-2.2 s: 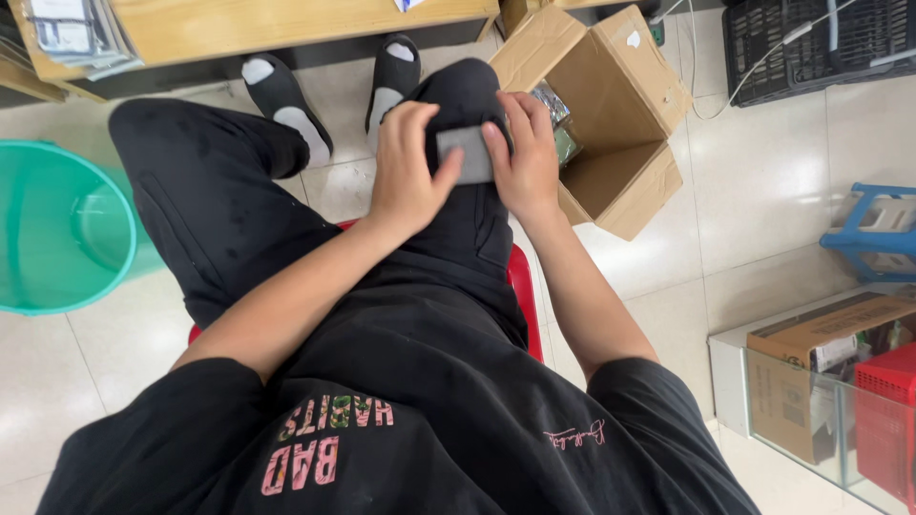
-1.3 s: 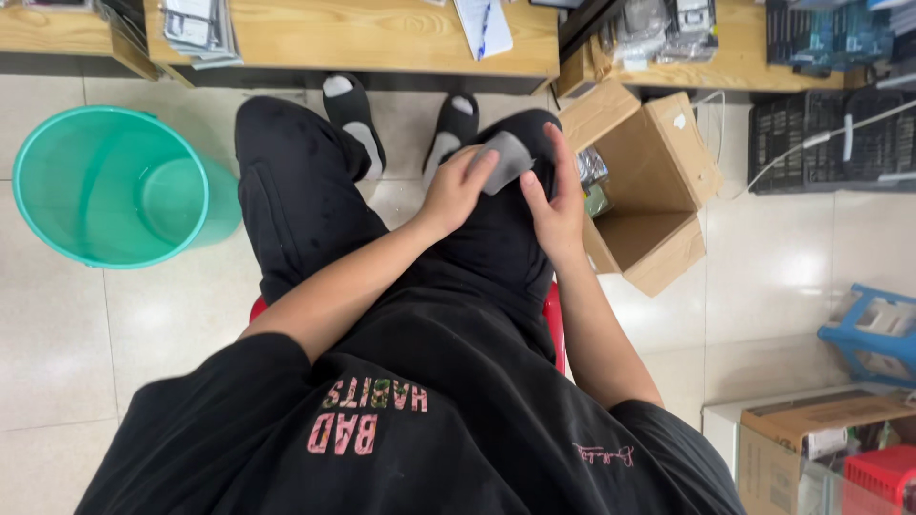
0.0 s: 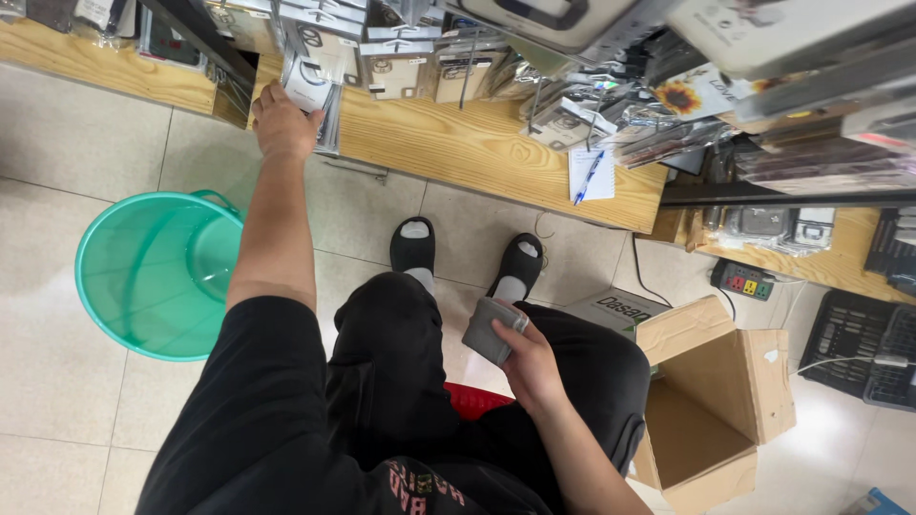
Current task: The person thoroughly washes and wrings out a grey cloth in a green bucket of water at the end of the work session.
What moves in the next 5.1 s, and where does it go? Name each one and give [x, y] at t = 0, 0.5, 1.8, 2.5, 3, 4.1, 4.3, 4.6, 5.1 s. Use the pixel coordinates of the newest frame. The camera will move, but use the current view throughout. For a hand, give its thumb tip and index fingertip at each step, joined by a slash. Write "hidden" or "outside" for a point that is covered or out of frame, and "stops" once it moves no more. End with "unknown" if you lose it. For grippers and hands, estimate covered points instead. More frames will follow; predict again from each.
grey cloth: [492, 330] [487, 338] [489, 339] [487, 343] [486, 341] [506, 464] [578, 425] outside [571, 441]
packaged phone case with holographic header: [306, 80] [308, 96] [451, 141] [454, 151] [472, 147] outside outside outside outside
stack of packaged phone cases: [315, 100] [315, 110] [450, 150] stops
left hand: [325, 115]/[273, 81] [320, 107]/[274, 98] [449, 171]/[403, 155] [449, 182]/[421, 156] [471, 181]/[453, 162] [465, 475]/[530, 451] [454, 502]/[524, 468] [443, 499]/[498, 443] outside/[510, 454]
right hand: [499, 330]/[495, 310] [491, 338]/[487, 317] [490, 341]/[495, 315] [489, 347]/[495, 315] [487, 347]/[493, 313] [512, 480]/[520, 426] [631, 445]/[575, 393] outside/[523, 513] [611, 453]/[589, 401]

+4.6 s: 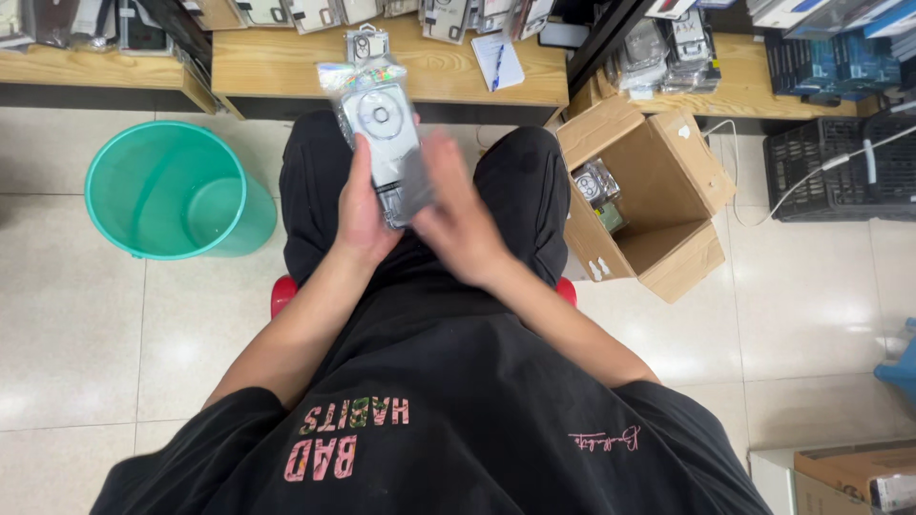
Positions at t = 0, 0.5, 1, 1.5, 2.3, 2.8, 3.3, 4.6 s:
grey cloth: [417, 179] [476, 135] [450, 163] [444, 196] [460, 121] [405, 192] [421, 145] [449, 120]
packaged phone case with holographic header: [381, 140] [434, 177] [421, 180] [376, 168] [380, 207] [382, 194] [368, 200] [382, 165]
left hand: [364, 146]/[407, 125] [411, 176]/[433, 163] [428, 169]/[427, 155] [358, 110]/[358, 97] [374, 157]/[459, 171] [353, 158]/[369, 129] [320, 162]/[407, 146] [346, 151]/[380, 105]
right hand: [425, 217]/[433, 153] [496, 109]/[478, 99] [447, 168]/[462, 121] [419, 212]/[431, 200] [444, 154]/[446, 110] [390, 210]/[395, 158] [415, 174]/[427, 121] [443, 143]/[449, 101]

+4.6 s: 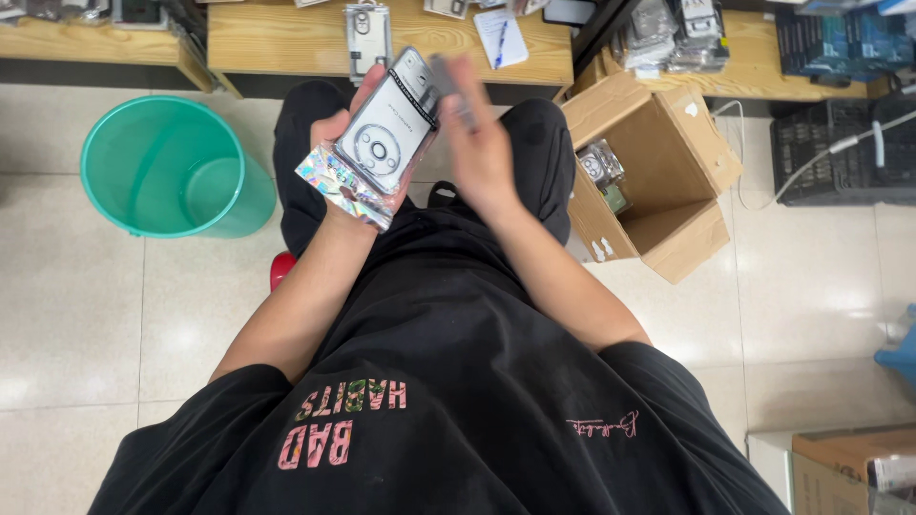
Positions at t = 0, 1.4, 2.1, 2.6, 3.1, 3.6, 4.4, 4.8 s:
grey cloth: [449, 89] [408, 173] [399, 226] [403, 130] [358, 172] [412, 127] [454, 105] [411, 122]
packaged phone case with holographic header: [381, 136] [372, 108] [371, 103] [395, 131] [441, 129] [412, 166] [412, 142] [397, 148]
left hand: [343, 120]/[379, 73] [348, 101]/[370, 58] [338, 87]/[364, 41] [354, 99]/[399, 68] [399, 114]/[443, 86] [353, 110]/[431, 111] [400, 129]/[398, 111] [384, 107]/[377, 91]
right hand: [443, 112]/[449, 68] [404, 181]/[386, 140] [412, 229]/[382, 205] [422, 174]/[407, 130] [392, 168]/[346, 151] [416, 152]/[404, 106] [442, 115]/[443, 91] [427, 132]/[441, 71]

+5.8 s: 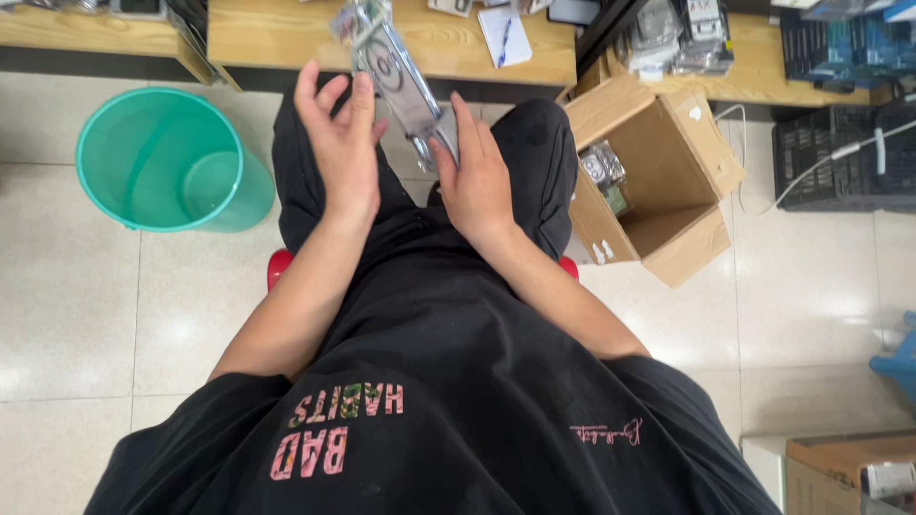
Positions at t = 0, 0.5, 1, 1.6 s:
grey cloth: [444, 139] [398, 161] [450, 81] [395, 94]
packaged phone case with holographic header: [399, 83] [385, 84] [425, 130] [413, 158]
left hand: [366, 84]/[321, 67] [331, 87]/[401, 63] [395, 117]/[438, 96] [374, 114]/[425, 93]
right hand: [435, 148]/[455, 102] [390, 207]/[394, 135] [444, 111]/[457, 48] [387, 111]/[401, 33]

